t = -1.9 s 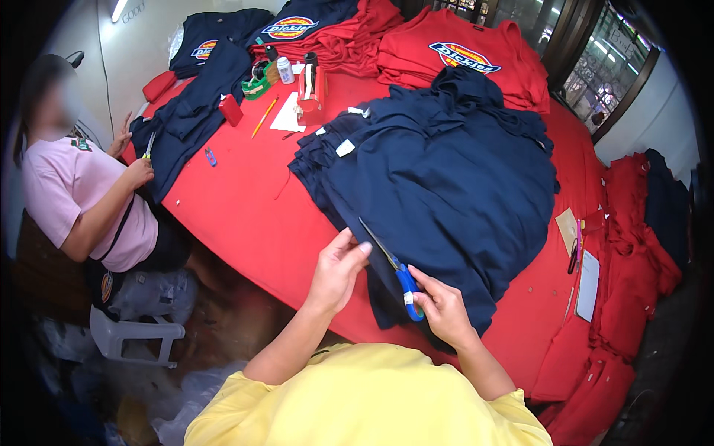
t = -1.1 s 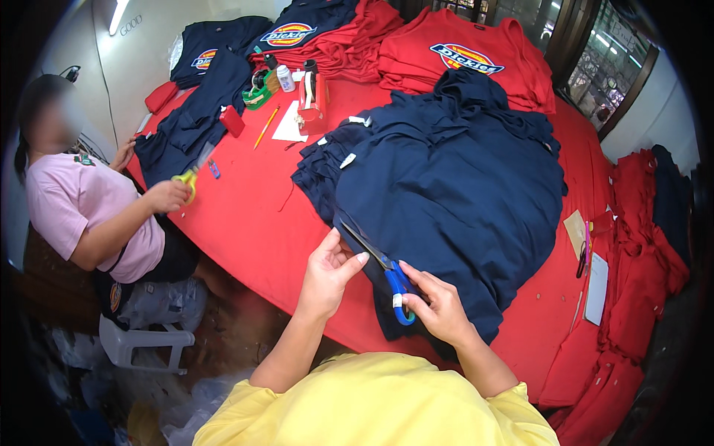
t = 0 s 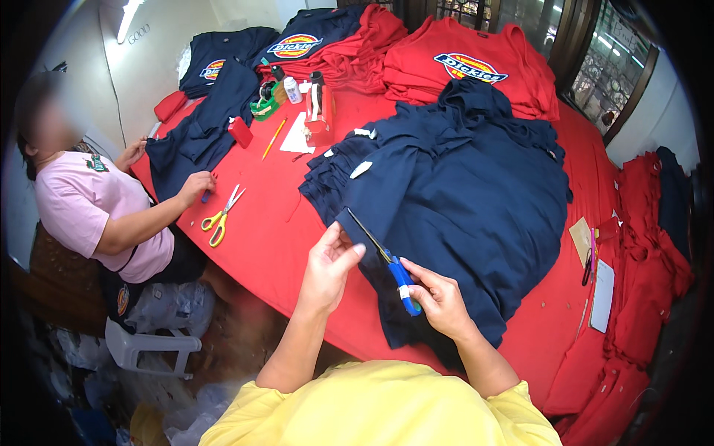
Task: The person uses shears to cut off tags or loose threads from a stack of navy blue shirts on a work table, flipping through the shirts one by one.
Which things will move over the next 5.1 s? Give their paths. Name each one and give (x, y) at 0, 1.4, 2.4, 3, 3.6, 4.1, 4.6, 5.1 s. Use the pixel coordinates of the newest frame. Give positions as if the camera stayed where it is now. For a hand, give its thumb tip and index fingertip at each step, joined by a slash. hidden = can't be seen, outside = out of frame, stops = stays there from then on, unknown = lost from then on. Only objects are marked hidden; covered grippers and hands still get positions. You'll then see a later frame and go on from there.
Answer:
blue-handled shears: (392, 262) (378, 253) (385, 241) (438, 266) (487, 302) (484, 338) (483, 344) (504, 225)
left hand: (361, 247)/(359, 219) (342, 222)/(342, 199) (355, 234)/(351, 200) (345, 215)/(340, 201) (411, 271)/(403, 234) (275, 233)/(251, 223) (280, 222)/(279, 212) (305, 171)/(288, 163)
right hand: (409, 288)/(405, 258) (392, 282)/(393, 248) (401, 268)/(395, 241) (443, 304)/(446, 260) (483, 335)/(492, 301) (483, 364)/(495, 338) (472, 370)/(488, 341) (494, 274)/(496, 230)

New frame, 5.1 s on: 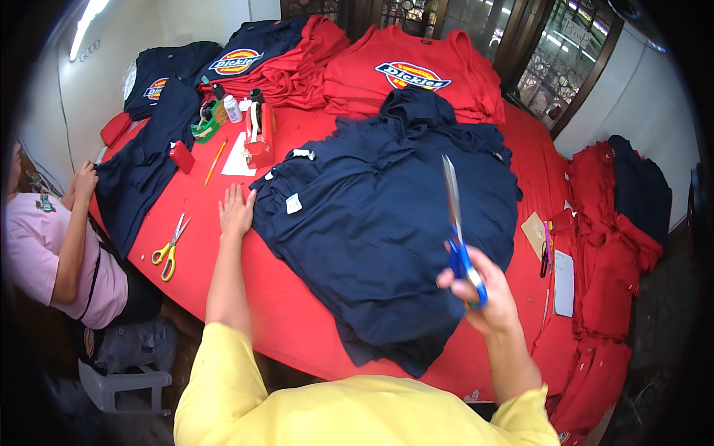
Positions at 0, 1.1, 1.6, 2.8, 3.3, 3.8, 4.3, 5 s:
blue-handled shears: (457, 240) (377, 188) (373, 181) (448, 331) (443, 333) (426, 346) (440, 363) (418, 361)
navy blue shirt: (390, 217) (430, 202) (420, 200) stops
navy blue shirt: hidden (378, 292) (378, 292) (378, 292) (378, 292) (386, 286) (394, 291) (398, 285)
left hand: (253, 193)/(236, 185) (311, 187)/(301, 176) (349, 258)/(338, 268) (386, 344)/(378, 339) (373, 324)/(371, 327) (378, 309)/(377, 292) (388, 319)/(396, 320) (400, 338)/(405, 324)
right hand: (451, 290)/(450, 244) (388, 214)/(393, 184) (383, 205)/(388, 178) (441, 356)/(451, 331) (437, 359)/(447, 334) (423, 376)/(434, 345) (435, 391)/(451, 360) (421, 388)/(437, 359)

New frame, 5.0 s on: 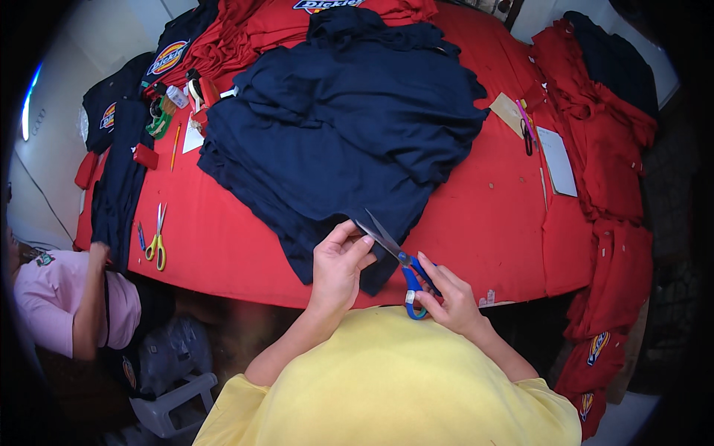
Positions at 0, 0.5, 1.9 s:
blue-handled shears: (403, 262) (406, 264) (392, 248)
left hand: (369, 238)/(369, 221) (370, 237)/(369, 218) (364, 236)/(359, 209)
right hand: (418, 293)/(421, 254) (423, 292)/(421, 256) (412, 273)/(405, 236)

